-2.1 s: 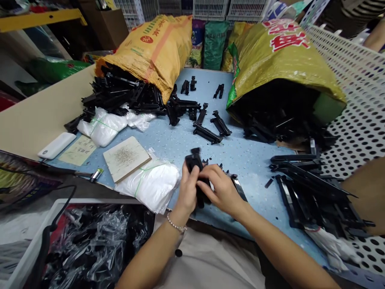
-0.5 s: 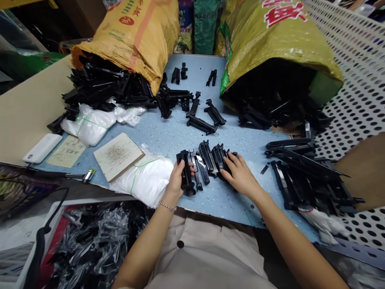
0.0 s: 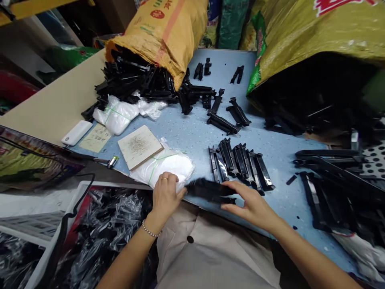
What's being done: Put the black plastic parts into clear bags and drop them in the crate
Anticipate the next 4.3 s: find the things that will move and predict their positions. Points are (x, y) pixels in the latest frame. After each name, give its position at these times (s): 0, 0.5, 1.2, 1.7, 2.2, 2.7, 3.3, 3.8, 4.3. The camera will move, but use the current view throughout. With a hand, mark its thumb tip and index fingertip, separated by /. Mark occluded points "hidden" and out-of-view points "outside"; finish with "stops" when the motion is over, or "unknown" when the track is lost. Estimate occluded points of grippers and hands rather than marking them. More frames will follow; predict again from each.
black plastic part: (211, 191) (192, 161) (199, 162) (197, 161) (190, 160) (184, 187) (185, 175) hidden hidden
clear plastic bag: hidden hidden hidden (174, 185) (172, 184) (168, 184) (184, 169) hidden hidden
left hand: (187, 183)/(182, 185) (176, 175)/(174, 179) (184, 179)/(182, 174) (180, 175)/(175, 176) (168, 174)/(167, 176) (163, 174)/(169, 160) (171, 195)/(183, 179) unknown
right hand: (223, 205)/(219, 186) (197, 179)/(192, 177) (201, 177)/(196, 173) (201, 177)/(194, 175) (193, 172)/(189, 173) (199, 191)/(186, 208) (191, 184)/(190, 193) (211, 181)/(211, 173) (226, 179)/(222, 171)

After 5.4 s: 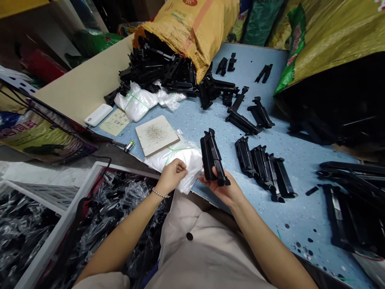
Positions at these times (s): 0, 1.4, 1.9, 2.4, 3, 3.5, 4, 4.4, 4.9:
black plastic part: (212, 157) (207, 150) (210, 156) (209, 150) (200, 186) (180, 172) hidden hidden hidden
black plastic part: (244, 156) (244, 156) (244, 156) (244, 156) (244, 156) (244, 156) (233, 155) (226, 183) (220, 180)
clear plastic bag: hidden hidden hidden (186, 181) (181, 177) (178, 169) hidden hidden hidden
left hand: (188, 173)/(184, 170) (187, 172)/(182, 166) (190, 177)/(187, 170) (187, 169)/(183, 170) (178, 171)/(186, 155) (184, 213)/(195, 196) unknown
right hand: (212, 169)/(209, 171) (205, 159)/(203, 163) (210, 169)/(206, 170) (208, 162)/(205, 164) (210, 192)/(198, 199) (198, 196)/(191, 190) (233, 154)/(231, 150) (235, 185)/(229, 184) (233, 185)/(223, 186)

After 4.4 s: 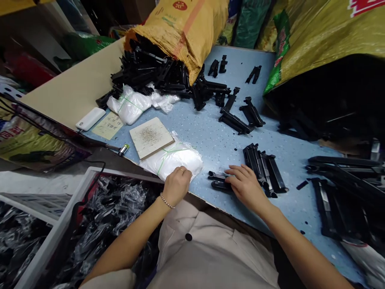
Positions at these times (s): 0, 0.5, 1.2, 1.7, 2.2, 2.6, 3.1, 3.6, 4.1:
black plastic part: (221, 182) (215, 179) (224, 174) (199, 153) (201, 152) (208, 180) (197, 181) (187, 167) hidden
clear plastic bag: hidden (188, 173) (188, 175) (184, 179) (183, 179) (183, 178) (180, 177) (188, 164) hidden
left hand: (192, 178)/(189, 177) (186, 174)/(181, 177) (186, 171)/(185, 174) (186, 171)/(186, 173) (181, 168)/(178, 169) (177, 170)/(183, 165) (171, 173)/(177, 159) (194, 207)/(210, 188) (132, 195)/(133, 193)
right hand: (231, 184)/(224, 183) (228, 184)/(218, 185) (228, 182)/(228, 184) (201, 163)/(196, 165) (200, 161)/(196, 163) (210, 185)/(199, 188) (206, 189)/(194, 194) (194, 189)/(193, 190) (254, 149)/(240, 144)

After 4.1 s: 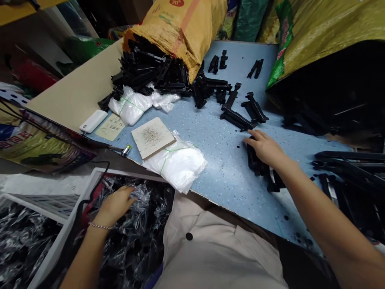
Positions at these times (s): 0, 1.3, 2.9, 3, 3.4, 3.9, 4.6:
black plastic part: (256, 158) (205, 159) hidden hidden hidden hidden hidden
black plastic part: (276, 180) (276, 180) (275, 168) (269, 166) (237, 171) (204, 157) (203, 177)
clear plastic bag: hidden hidden hidden hidden hidden (185, 176) (192, 164)
left hand: (136, 194)/(137, 192) (184, 168)/(182, 170) unknown
right hand: (257, 146)/(243, 142) (205, 171)/(197, 172) (279, 179)/(282, 178) (272, 178)/(273, 177) (235, 181)/(229, 179) (204, 168)/(201, 171) (208, 186)/(203, 188)

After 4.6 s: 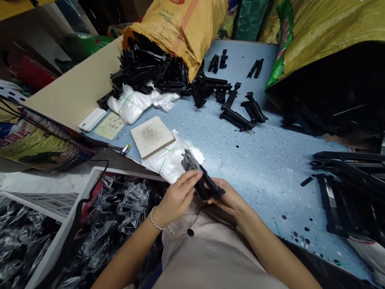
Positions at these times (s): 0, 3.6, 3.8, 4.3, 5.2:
left hand: (190, 190)/(201, 173) (90, 273)/(79, 273) (104, 258)/(102, 246) (122, 228)/(123, 220) (126, 233)/(124, 227)
right hand: (207, 185)/(202, 187) (181, 183)/(190, 177) (184, 183)/(191, 177) stops

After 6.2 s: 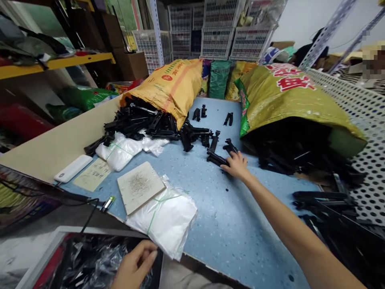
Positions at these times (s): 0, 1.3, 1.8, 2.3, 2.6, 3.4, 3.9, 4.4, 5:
black plastic part: (217, 160) (229, 209) (243, 227) (245, 223) stops
black plastic part: (231, 147) (231, 147) (232, 149) (223, 198) (227, 199) (207, 199) (227, 215) stops
black plastic part: (214, 142) (214, 142) (214, 142) (214, 142) (214, 142) (214, 142) (216, 157) (222, 212) (203, 201)
right hand: (223, 165)/(226, 162) (233, 240)/(231, 244) (237, 159)/(237, 155) (238, 192)/(229, 200) (238, 184)/(236, 194) (214, 179)/(212, 178) (223, 158)/(219, 160) (233, 187)/(230, 186) (224, 223)/(224, 223)

